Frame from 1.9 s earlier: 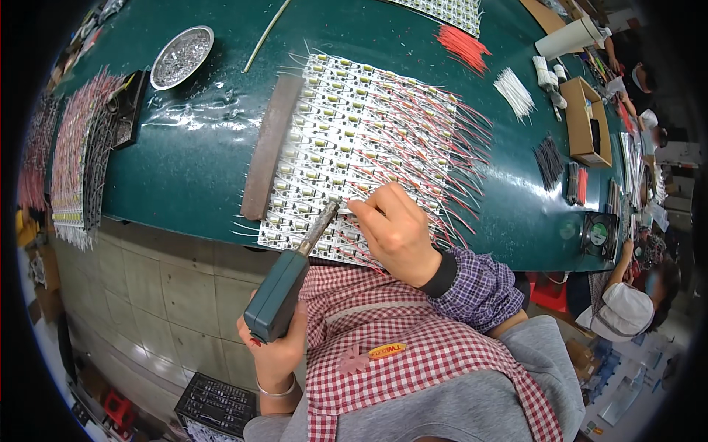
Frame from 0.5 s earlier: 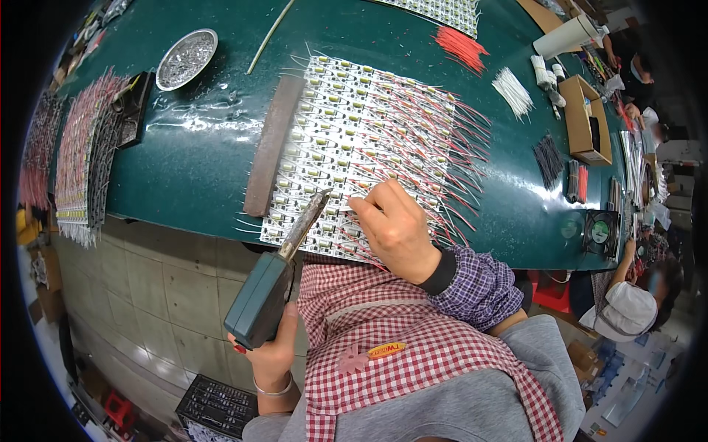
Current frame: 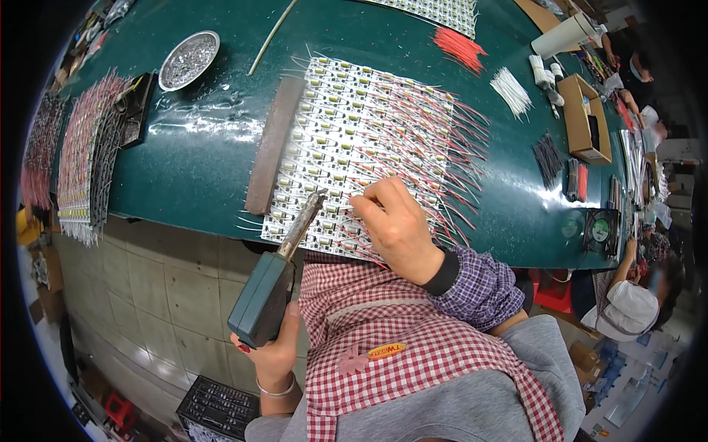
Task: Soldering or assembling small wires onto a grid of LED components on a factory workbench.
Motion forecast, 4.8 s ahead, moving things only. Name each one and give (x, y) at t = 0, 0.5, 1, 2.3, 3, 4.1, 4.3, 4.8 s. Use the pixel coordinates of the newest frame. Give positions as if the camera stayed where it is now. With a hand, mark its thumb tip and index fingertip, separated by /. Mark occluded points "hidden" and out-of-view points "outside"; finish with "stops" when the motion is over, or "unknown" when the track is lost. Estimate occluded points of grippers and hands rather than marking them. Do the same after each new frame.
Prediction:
dark green soldering gun: (265, 291) (270, 300) (281, 297) (284, 297) (271, 312) (274, 319) (271, 322) (273, 327)
small bunch of white wires: (350, 200) (347, 215) (344, 217) (345, 216) (349, 218) (341, 231) (342, 230) (340, 247)
left hand: (284, 306)/(270, 288) (295, 314)/(276, 301) (302, 315)/(284, 306) (304, 316)/(289, 304) (296, 325)/(281, 309) (298, 331)/(284, 321) (295, 333)/(280, 320) (296, 338)/(279, 327)
right hand: (368, 217)/(357, 201) (368, 228)/(355, 217) (367, 229)/(354, 218) (365, 228)/(356, 219) (369, 233)/(359, 221) (361, 244)/(352, 234) (362, 243)/(352, 234) (359, 257)/(350, 250)

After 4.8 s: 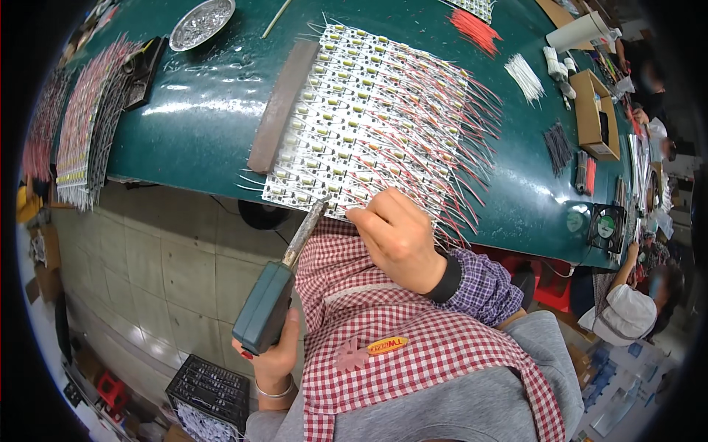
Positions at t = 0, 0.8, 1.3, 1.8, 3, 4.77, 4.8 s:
dark green soldering gun: (268, 298) (275, 297) (254, 303) (243, 290) (275, 211) (244, 156) (244, 148)
left hand: (291, 312)/(274, 299) (293, 314)/(282, 305) (280, 315)/(259, 294) (275, 302)/(253, 279) (320, 226)/(297, 202) (277, 172)/(265, 149) (277, 173)/(267, 149)
right hand: (364, 226)/(356, 217) (362, 225)/(353, 216) (361, 226)/(353, 217) (463, 195)/(467, 191) (547, 153)/(550, 152) (518, 135)/(517, 136) (517, 137)/(516, 138)

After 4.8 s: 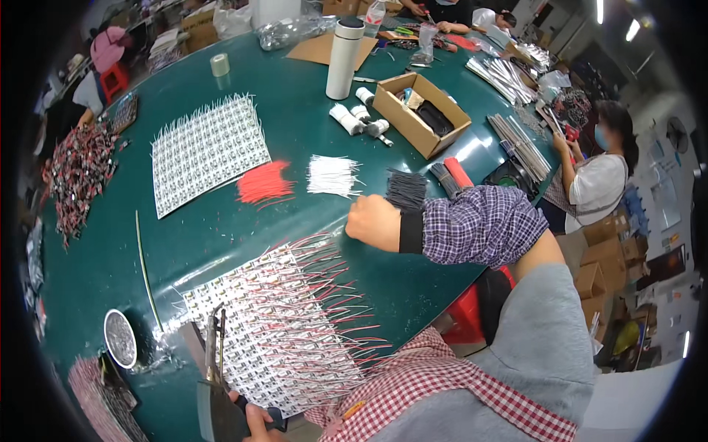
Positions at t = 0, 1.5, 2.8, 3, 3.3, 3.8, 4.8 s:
dark green soldering gun: (218, 407) (223, 358) (225, 377) (230, 376) (231, 371) (229, 372) (238, 385)
small bunch of black wires: hidden (235, 281) (238, 287) (238, 294) (239, 294) (239, 294) (244, 304)
left hand: (246, 407)/(229, 396) (240, 366)/(222, 361) (246, 380)/(226, 374) (250, 381)/(229, 375) (252, 378)/(231, 372) (249, 374)/(234, 373) (257, 390)/(235, 384)
right hand: (367, 229)/(366, 231) (249, 286)/(235, 280) (254, 291)/(235, 282) (255, 299)/(236, 290) (254, 299)/(238, 291) (254, 299)/(238, 291) (260, 309)/(243, 301)

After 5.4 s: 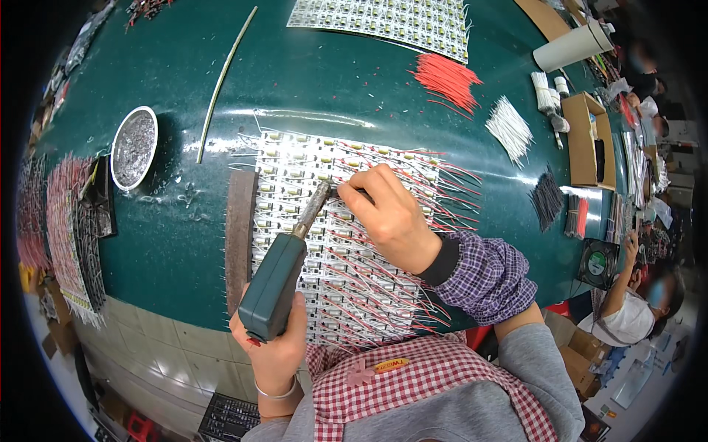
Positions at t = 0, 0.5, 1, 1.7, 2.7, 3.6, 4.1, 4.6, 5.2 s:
dark green soldering gun: (277, 277) (267, 288) (269, 297) (272, 299) (263, 301) (270, 309) (277, 308) (268, 317) (270, 322)
small bunch of black wires: (346, 191) (346, 191) (345, 208) (343, 207) (342, 207) (343, 223) (343, 226) (342, 225) (341, 239)
left hand: (300, 296)/(274, 281) (294, 307)/(271, 293) (298, 315)/(273, 303) (295, 314)/(279, 305) (293, 315)/(274, 306) (298, 329)/(268, 317) (299, 325)/(277, 315) (294, 331)/(274, 321) (295, 339)/(270, 328)
right hand: (359, 207)/(349, 188) (360, 207)/(349, 188) (360, 227)/(349, 209) (358, 224)/(347, 205) (355, 224)/(346, 207) (360, 242)/(346, 224) (358, 243)/(346, 226) (358, 242)/(345, 227) (355, 257)/(342, 240)

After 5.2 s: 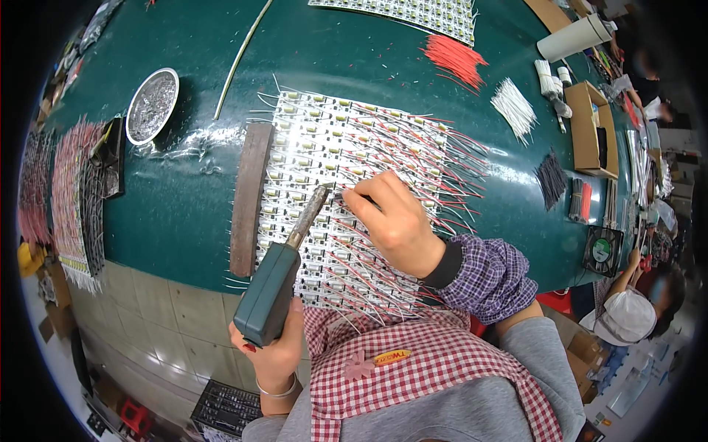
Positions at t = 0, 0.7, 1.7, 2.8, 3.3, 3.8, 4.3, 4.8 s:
dark green soldering gun: (272, 284) (279, 282) (270, 298) (282, 296) (271, 305) (267, 310) (278, 307) (282, 311)
small bunch of black wires: (351, 194) (349, 198) (351, 211) (348, 212) (347, 212) (353, 215) (346, 227) (344, 228)
left hand: (297, 304)/(271, 291) (302, 304)/(270, 286) (298, 314)/(279, 305) (301, 312)/(286, 303) (298, 317)/(282, 308) (293, 322)/(273, 308) (303, 325)/(278, 314) (302, 325)/(280, 317)
right hand: (364, 215)/(352, 195) (362, 215)/(352, 197) (363, 232)/(352, 213) (360, 229)/(350, 212) (361, 227)/(349, 211) (366, 233)/(354, 217) (359, 244)/(345, 229) (359, 244)/(345, 228)

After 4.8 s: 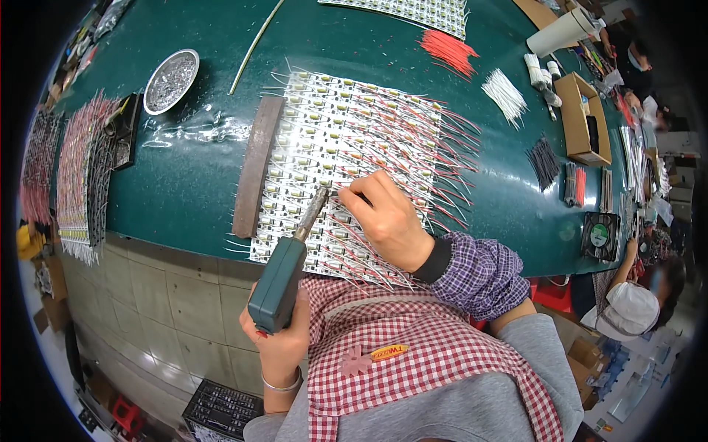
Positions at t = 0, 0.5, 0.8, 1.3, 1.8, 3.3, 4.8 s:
dark green soldering gun: (281, 277) (272, 284) (271, 290) (281, 287) (281, 289) (283, 302) (280, 315)
small bunch of black wires: (347, 193) (349, 195) (345, 209) (347, 209) (346, 210) (343, 223) (340, 237)
left hand: (301, 293)/(279, 285) (301, 304)/(265, 292) (299, 309)/(276, 298) (299, 306)/(278, 294) (302, 307)/(284, 299) (301, 317)/(286, 312) (299, 329)/(285, 325)
right hand: (361, 210)/(349, 192) (362, 211)/(350, 194) (360, 227)/(346, 212) (360, 226)/(347, 210) (358, 227)/(346, 209) (355, 240)/(343, 222) (350, 253)/(339, 239)

